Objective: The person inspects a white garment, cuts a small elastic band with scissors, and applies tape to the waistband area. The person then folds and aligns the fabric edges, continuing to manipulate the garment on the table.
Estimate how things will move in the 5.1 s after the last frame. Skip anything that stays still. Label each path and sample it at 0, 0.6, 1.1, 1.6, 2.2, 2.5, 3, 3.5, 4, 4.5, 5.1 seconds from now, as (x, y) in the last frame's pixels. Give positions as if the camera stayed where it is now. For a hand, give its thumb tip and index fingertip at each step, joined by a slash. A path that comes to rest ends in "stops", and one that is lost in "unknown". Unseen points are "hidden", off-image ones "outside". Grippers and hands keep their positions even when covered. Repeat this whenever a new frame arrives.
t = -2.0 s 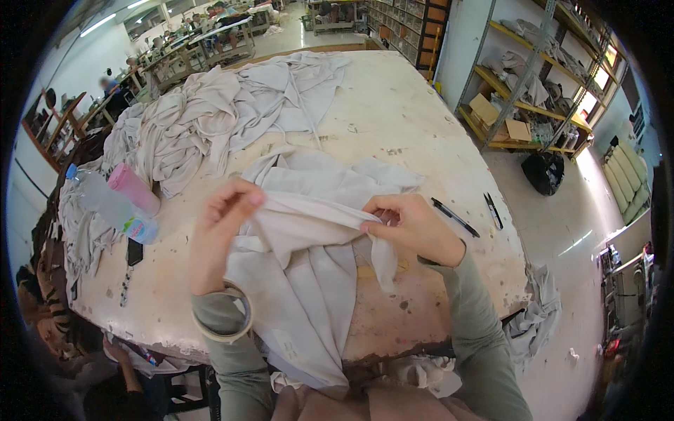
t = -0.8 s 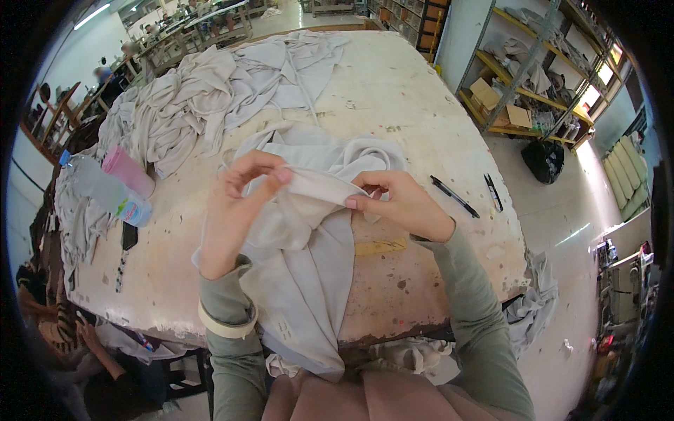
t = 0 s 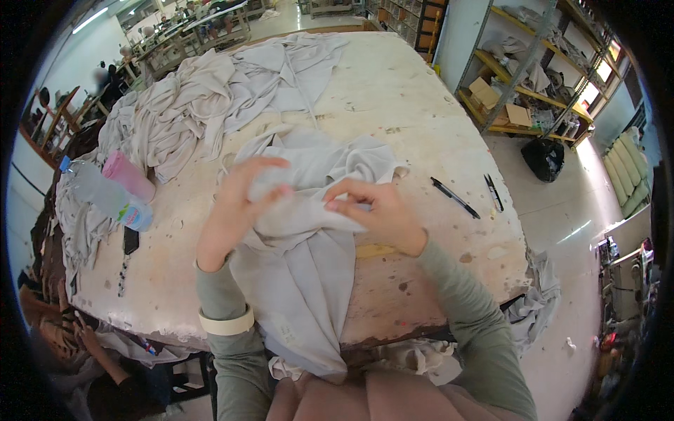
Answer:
white garment with drawstring: (303, 242) (298, 238) (289, 226) (308, 248) (306, 244) (302, 242) (295, 235) (307, 225) (307, 245) (309, 242) (314, 239)
left hand: (283, 192)/(279, 167) (214, 169)/(219, 177) (116, 199)/(127, 191) (152, 200)/(153, 196) (304, 211)/(310, 213) (244, 201)/(255, 200) (344, 248)/(342, 234) (319, 232)/(317, 234) (275, 208)/(280, 208) (269, 205)/(272, 206) (289, 230)/(285, 235)
right hand: (331, 207)/(329, 200) (371, 182)/(371, 182) (406, 158)/(401, 141) (449, 193)/(444, 191) (386, 219)/(382, 219) (401, 206)/(399, 206) (359, 246)/(357, 238) (371, 212)/(364, 215) (365, 222)/(364, 219) (376, 222)/(378, 212) (403, 225)/(398, 212)

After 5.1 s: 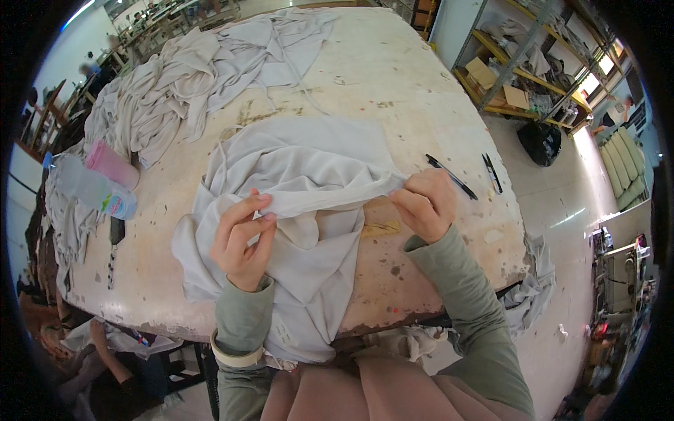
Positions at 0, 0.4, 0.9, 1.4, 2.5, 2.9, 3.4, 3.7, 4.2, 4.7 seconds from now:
white garment with drawstring: (298, 221) (299, 221) (296, 224) (292, 230) (285, 246) (290, 234) (312, 250) (322, 253) (314, 224) (301, 237)
left hand: (271, 212)/(266, 217) (280, 219)/(274, 217) (265, 212)/(267, 222) (196, 218)/(189, 226) (189, 195)/(203, 196) (239, 218)/(252, 206) (365, 179)/(373, 159) (323, 214)/(315, 212) (166, 167)/(167, 157) (182, 265)/(182, 256)
right hand: (396, 205)/(391, 191) (397, 210)/(389, 199) (401, 191)/(401, 206) (352, 218)/(359, 201) (377, 204)/(376, 197) (423, 143)/(417, 139) (427, 171)/(430, 138) (520, 165)/(528, 138) (590, 138)/(588, 126) (526, 197)/(525, 194)

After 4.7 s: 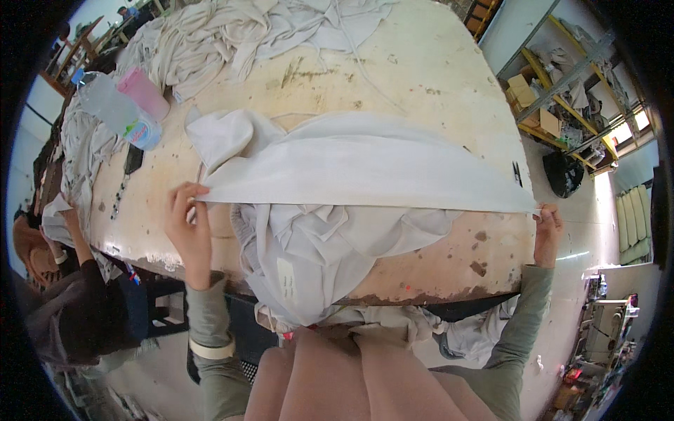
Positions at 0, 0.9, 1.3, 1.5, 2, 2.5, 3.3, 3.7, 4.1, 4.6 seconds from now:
white garment with drawstring: (332, 195) (352, 204) (343, 217) (327, 216) (322, 214) (347, 220) (398, 224) (406, 219) (395, 206) (391, 205)
left hand: (200, 200)/(203, 189) (220, 239)/(220, 238) (247, 276)/(247, 269) (217, 225)/(217, 220) (255, 161)/(252, 150) (381, 314)/(384, 283) (354, 172)/(363, 158) (352, 156)/(348, 149) (323, 149)/(320, 140) (444, 214)/(454, 197)
right hand: (546, 212)/(545, 209) (528, 235)/(528, 234) (546, 230)/(543, 228) (488, 188)/(483, 183) (312, 146)/(318, 139) (380, 131)/(374, 132) (488, 252)/(486, 252) (473, 266)/(480, 259) (491, 215)/(504, 200) (452, 208)/(456, 187)

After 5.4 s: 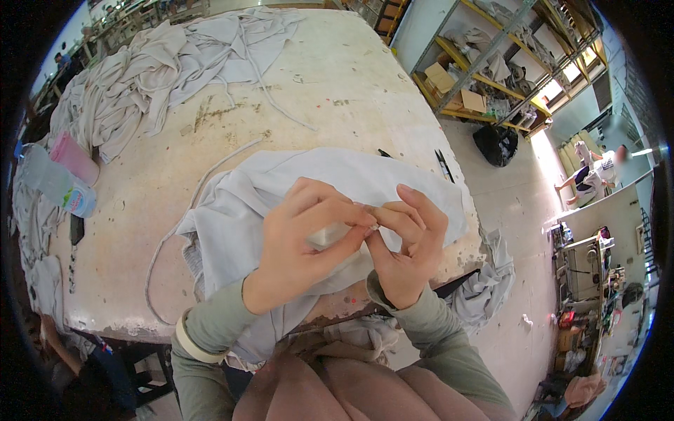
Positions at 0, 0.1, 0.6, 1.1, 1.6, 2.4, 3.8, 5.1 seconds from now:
white garment with drawstring: (305, 226) (306, 227) (305, 228) (312, 228) (316, 229) (314, 229) (293, 211) (283, 208)
black thread snips: (444, 165) (444, 165) (444, 165) (444, 165) (444, 165) (444, 165) (424, 164) (333, 221)
left hand: (359, 234)/(366, 219) (358, 237)/(367, 223) (360, 233)/(361, 218) (365, 228)/(363, 223) (258, 176)/(249, 181) (239, 162)/(231, 166) (317, 235)/(319, 222) (296, 239)/(290, 231)
right hand: (365, 228)/(370, 207) (364, 229)/(367, 207) (371, 231)/(380, 211) (381, 217)/(376, 213) (510, 184)/(507, 174) (513, 186)/(526, 176) (425, 153)/(417, 151) (324, 235)/(325, 220)

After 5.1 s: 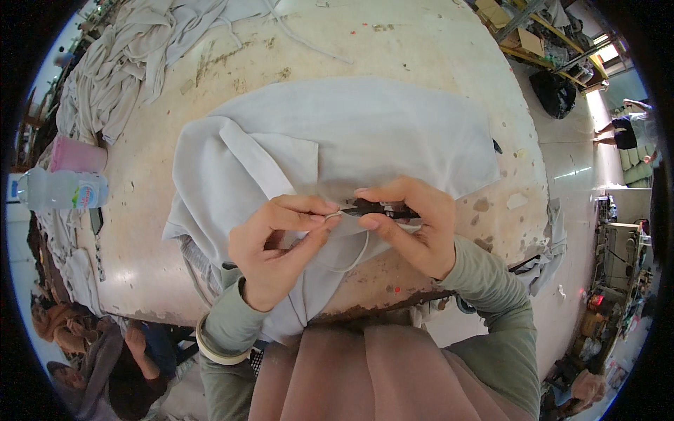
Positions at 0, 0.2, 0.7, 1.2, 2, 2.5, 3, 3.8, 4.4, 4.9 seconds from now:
black thread snips: (377, 209) (374, 212) (374, 213) (381, 210) (378, 213) (376, 215) (404, 203) (395, 214) (376, 215) (377, 216)
left hand: (325, 226)/(314, 222) (325, 226)/(310, 218) (324, 226)/(310, 219) (324, 224)/(311, 217) (325, 224)/(311, 218) (325, 223)/(309, 217) (337, 215)/(323, 190) (345, 220)/(340, 205) (326, 221)/(322, 215) (330, 221)/(324, 216)
right hand: (364, 222)/(366, 200) (361, 225)/(362, 201) (361, 223)/(361, 203) (363, 219)/(364, 201) (362, 220)/(363, 204) (362, 223)/(363, 207) (370, 204)/(361, 197) (358, 215)/(360, 196) (362, 225)/(372, 203) (360, 225)/(370, 205)

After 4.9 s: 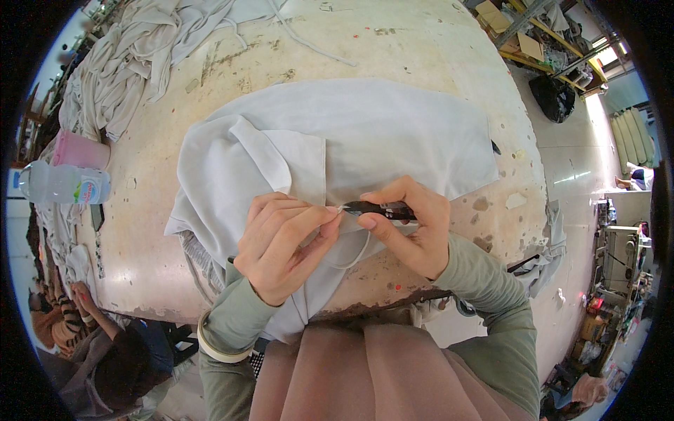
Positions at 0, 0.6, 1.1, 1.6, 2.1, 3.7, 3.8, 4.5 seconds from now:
black thread snips: (379, 209) (380, 209) (379, 208) (408, 222) (385, 193) (382, 197) (384, 190) (386, 189)
left hand: (332, 216)/(327, 210) (331, 215)/(330, 210) (322, 222)/(337, 219) (329, 233)/(343, 226) (340, 207)/(347, 206) (330, 208)/(338, 203) (330, 207)/(338, 201) (332, 207)/(338, 197)
right hand: (362, 220)/(372, 201) (365, 218)/(373, 199) (363, 217)/(375, 197) (363, 222)/(358, 210) (372, 206)/(378, 182) (369, 207)/(379, 185) (370, 205)/(380, 181) (369, 198)/(379, 182)

